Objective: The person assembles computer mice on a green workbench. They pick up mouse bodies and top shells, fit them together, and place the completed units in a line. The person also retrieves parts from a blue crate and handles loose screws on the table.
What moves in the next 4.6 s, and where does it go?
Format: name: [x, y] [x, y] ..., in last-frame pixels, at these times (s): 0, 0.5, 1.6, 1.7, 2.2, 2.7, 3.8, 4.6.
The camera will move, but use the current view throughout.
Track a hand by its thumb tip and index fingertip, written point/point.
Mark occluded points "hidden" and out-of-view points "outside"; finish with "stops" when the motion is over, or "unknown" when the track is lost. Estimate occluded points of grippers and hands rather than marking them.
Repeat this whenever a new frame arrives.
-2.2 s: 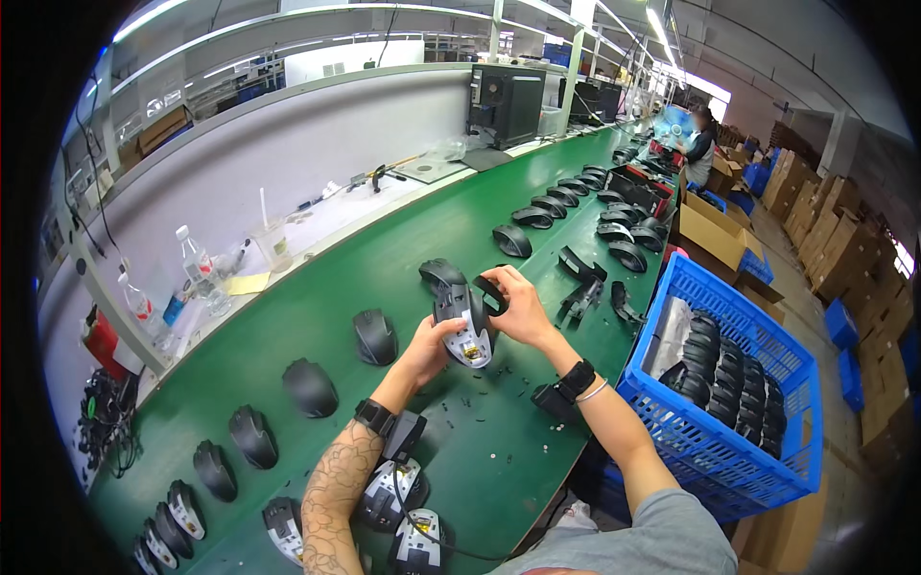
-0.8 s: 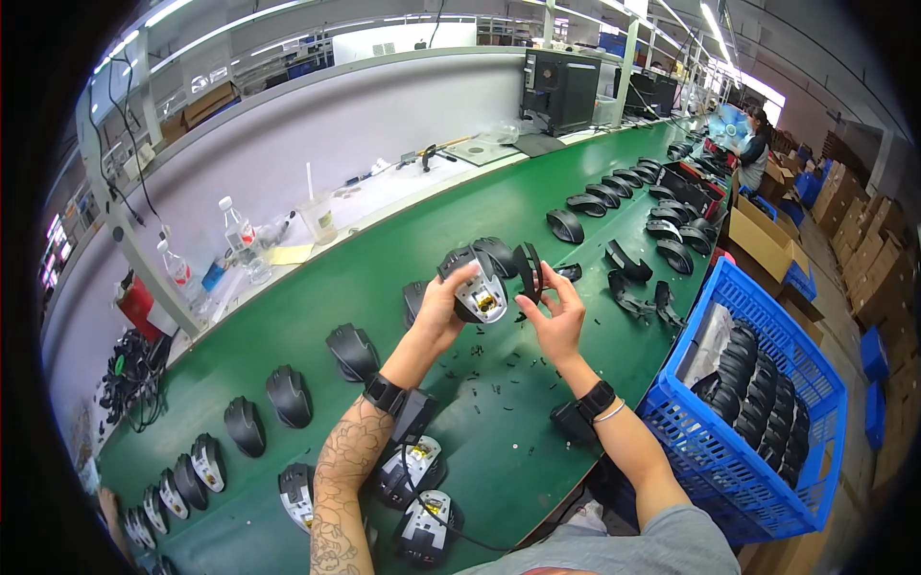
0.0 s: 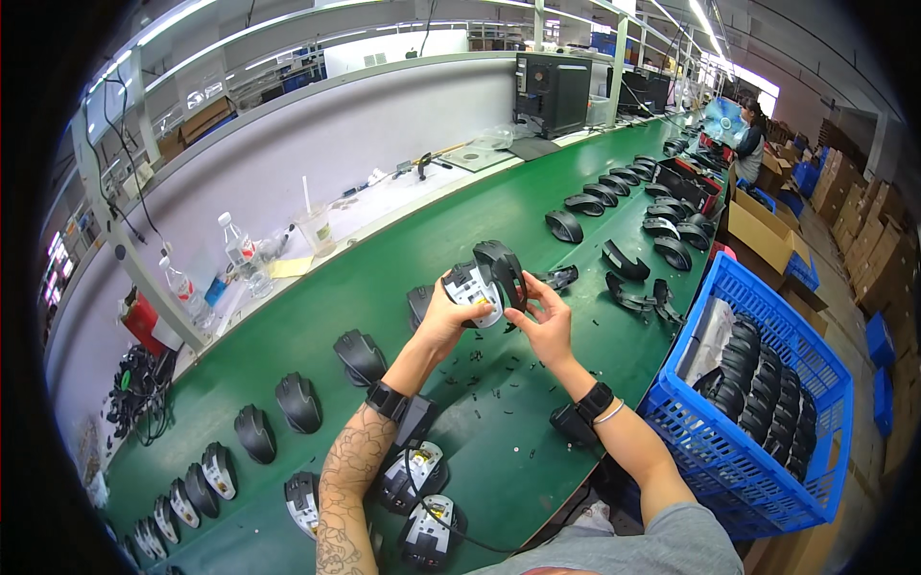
mouse body with silver interior: [472, 293] [476, 295] [476, 306] [483, 298] [486, 303] [420, 318] hidden [430, 320]
black mouse top shell: [509, 283] [512, 284] [477, 299] [484, 291] [487, 297] [420, 314] hidden [428, 318]
mouse body with silver interior: [413, 476] [413, 476] [413, 476] [413, 476] [413, 476] [413, 476] [413, 476] [385, 474]
black mouse top shell: [560, 277] [560, 277] [560, 277] [560, 277] [560, 277] [561, 275] [455, 373] [438, 378]
left hand: [493, 311]/[468, 267] [497, 314]/[457, 267] [488, 301]/[467, 283] [485, 296]/[464, 276] [458, 284]/[463, 280] [398, 282]/[383, 285] [422, 318]/[425, 327] [398, 505]/[368, 451]
right hand: [507, 313]/[523, 273] [508, 315]/[524, 272] [483, 327]/[503, 281] [502, 307]/[511, 281] [507, 304]/[498, 306] [530, 294]/[536, 274] [445, 365]/[435, 313] [438, 377]/[422, 345]

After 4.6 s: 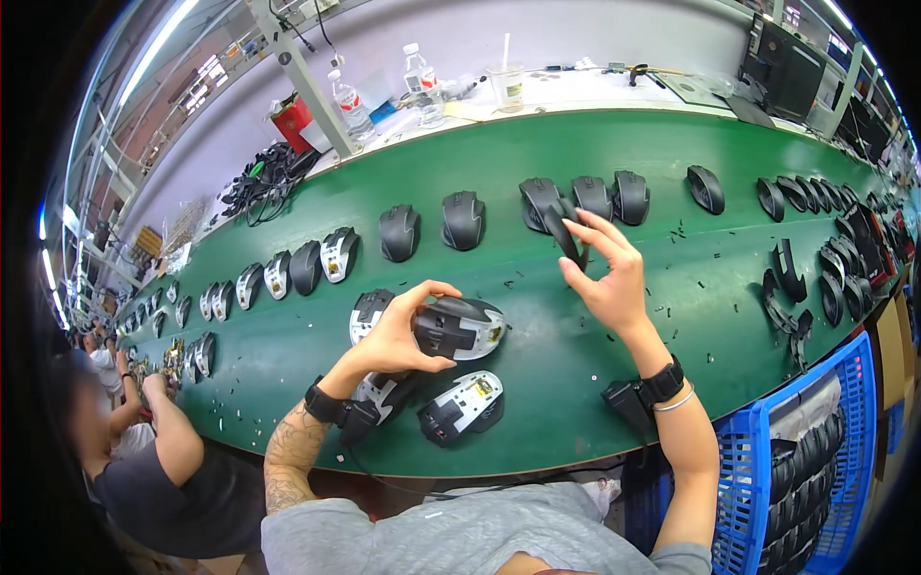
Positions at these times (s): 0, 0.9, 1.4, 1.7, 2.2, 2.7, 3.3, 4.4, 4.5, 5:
mouse body with silver interior: [459, 328] [455, 297] [459, 314] [446, 310] [437, 314] [443, 322] [456, 326] [533, 209] stops
black mouse top shell: [564, 234] [492, 280] [454, 303] [439, 302] [434, 306] [440, 315] [454, 317] [535, 205] stops
black mouse top shell: [787, 272] [787, 272] [787, 272] [787, 272] [787, 272] [787, 272] [787, 272] [787, 272] [787, 272] [738, 195]
left hand: [452, 363]/[458, 299] [430, 285]/[463, 273] [452, 314]/[456, 284] [481, 329]/[438, 281] [464, 333]/[448, 282] [409, 296]/[445, 289] [427, 300]/[467, 301] [465, 348]/[475, 332] [471, 352]/[479, 335] [479, 342]/[482, 323]
right hand: [566, 264]/[566, 225] [505, 322]/[515, 262] [482, 348]/[495, 289] [480, 355]/[472, 291] [495, 322]/[486, 319] [478, 334]/[485, 302] [487, 327]/[490, 301] [651, 203]/[650, 194] [768, 226]/[773, 223] [723, 229]/[741, 193]

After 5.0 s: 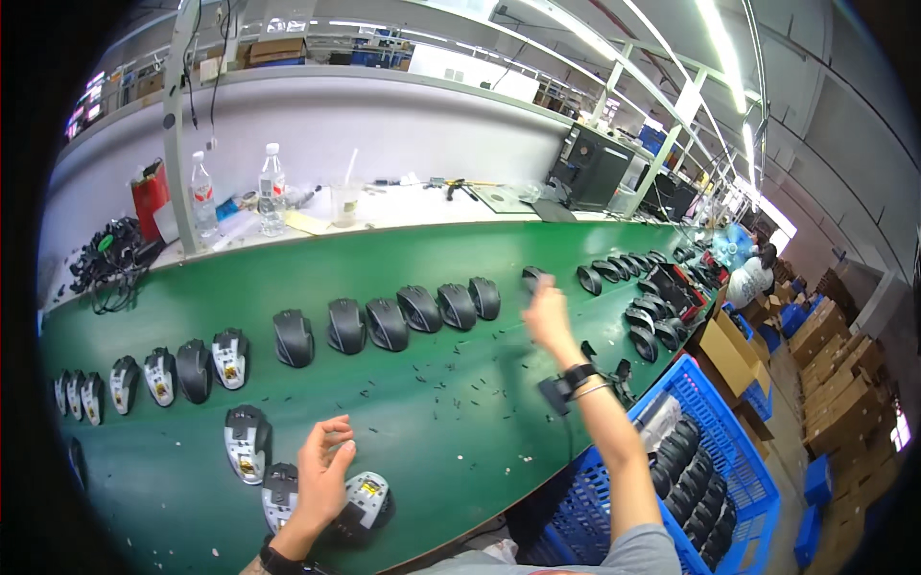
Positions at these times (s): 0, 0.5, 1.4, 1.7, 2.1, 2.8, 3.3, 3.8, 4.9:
mouse body with silver interior: [361, 503] [361, 503] [361, 503] [361, 485] [329, 453] [283, 428] [305, 439] [310, 442] [296, 436]
black mouse top shell: [541, 287] [300, 418] [347, 383] [355, 378] [360, 378] [326, 410] [301, 430] [307, 432] [297, 427]
left hand: [352, 447]/[349, 429] [303, 419]/[313, 428] [374, 545]/[350, 490] [352, 518]/[347, 472] [307, 453]/[324, 413] [245, 414]/[265, 386] [308, 440]/[288, 402] [334, 446]/[300, 405] [312, 442]/[282, 399]
right hand: [529, 317]/[543, 285] [345, 434]/[324, 374] [368, 406]/[356, 374] [372, 400]/[362, 370] [372, 401]/[363, 372] [341, 452]/[344, 383] [330, 476]/[326, 419] [340, 476]/[324, 420] [344, 432]/[335, 438]

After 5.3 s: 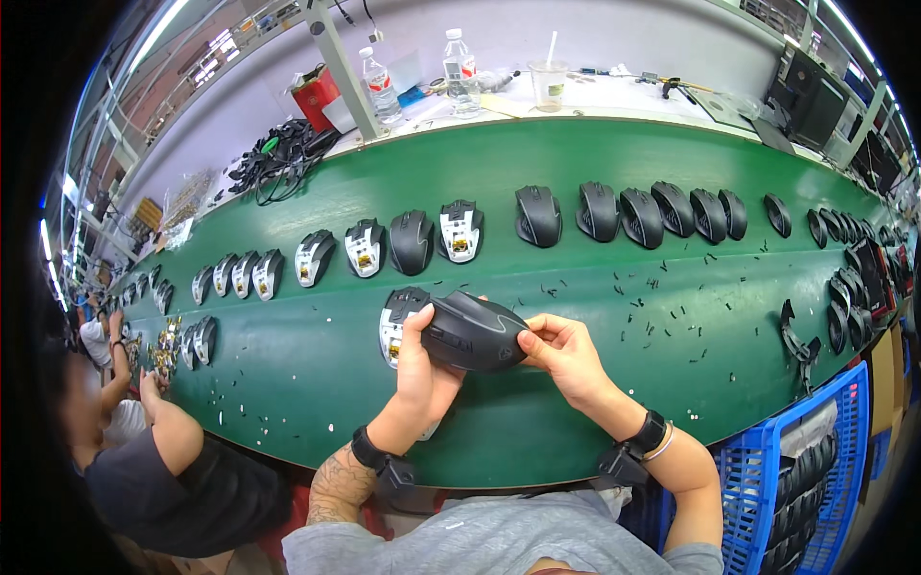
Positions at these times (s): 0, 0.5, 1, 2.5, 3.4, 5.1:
mouse body with silver interior: [473, 335] [496, 327] [517, 306] [575, 222] stops
black mouse top shell: [475, 328] [500, 318] [520, 299] [576, 218] stops
mouse body with silver interior: [459, 231] [459, 231] [459, 231] [459, 231] [459, 231] [556, 260]
black mouse top shell: [793, 331] [793, 331] [793, 331] [770, 286] [619, 250] [596, 259]
left hand: [432, 307]/[465, 294] [460, 314]/[491, 309] [479, 321]/[516, 329] [597, 251]/[597, 217] [546, 226]/[551, 219] [552, 261]/[528, 227]
right hand: [519, 335]/[512, 331] [510, 358]/[519, 296] [533, 311]/[541, 278] [728, 273]/[747, 243] [591, 276]/[608, 226] [584, 267]/[567, 260]

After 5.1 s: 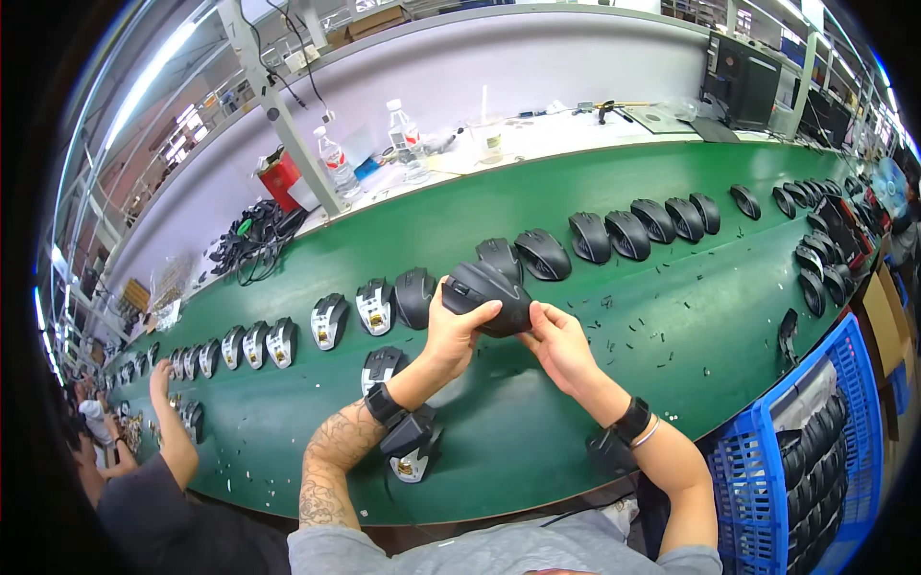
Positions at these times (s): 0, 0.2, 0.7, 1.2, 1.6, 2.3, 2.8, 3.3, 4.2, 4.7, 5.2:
mouse body with silver interior: [485, 302] [491, 304] [489, 278] [479, 278] [510, 265] stops
black mouse top shell: [486, 295] [491, 297] [490, 272] [479, 274] [510, 262] stops
mouse body with silver interior: [376, 306] [376, 306] [376, 306] [376, 306] [376, 306] [376, 306] [376, 306] [376, 306] [416, 275] [466, 308] [469, 303]
black mouse top shell: [787, 335] [787, 335] [787, 335] hidden hidden [580, 287] [471, 314] [490, 306] [508, 300] [476, 302] [469, 294]
left hand: [502, 304]/[478, 277] [505, 306]/[487, 277] [481, 267]/[488, 270] [467, 269]/[451, 254] [471, 322]/[459, 284] [502, 284]/[494, 253] [471, 313]/[472, 293] [450, 293]/[471, 296] [427, 276]/[395, 254] [428, 270]/[470, 272] [486, 313]/[458, 280]
right hand: [534, 304]/[521, 300] [543, 301]/[529, 311] [694, 243]/[715, 220] [780, 297]/[783, 294] [786, 281]/[784, 277] [615, 255]/[597, 204] [492, 342]/[465, 283] [503, 330]/[486, 280] [506, 329]/[500, 288] [476, 345]/[497, 286] [484, 339]/[489, 281]

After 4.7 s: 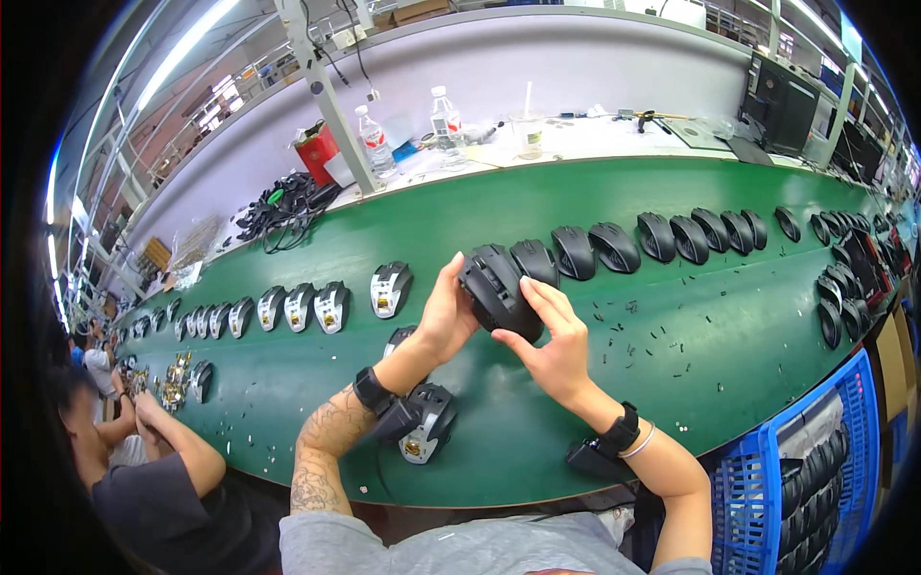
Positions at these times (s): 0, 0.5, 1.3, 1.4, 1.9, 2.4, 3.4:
mouse body with silver interior: [494, 295] [498, 291] [490, 296] [490, 294] [497, 297] [502, 295] [514, 267]
black mouse top shell: [502, 292] [499, 284] [492, 289] [492, 287] [499, 289] [506, 287] [510, 264]
left hand: [458, 254]/[499, 261] [512, 302]/[488, 267] [496, 299]/[490, 271] [494, 297]/[490, 270] [458, 259]/[486, 269] [489, 273]/[500, 279] [407, 249]/[407, 224]
right hand: [499, 333]/[527, 276] [507, 328]/[519, 271] [529, 295]/[516, 301] [529, 296]/[515, 301] [538, 285]/[521, 298] [545, 281]/[527, 295] [826, 440]/[853, 430]

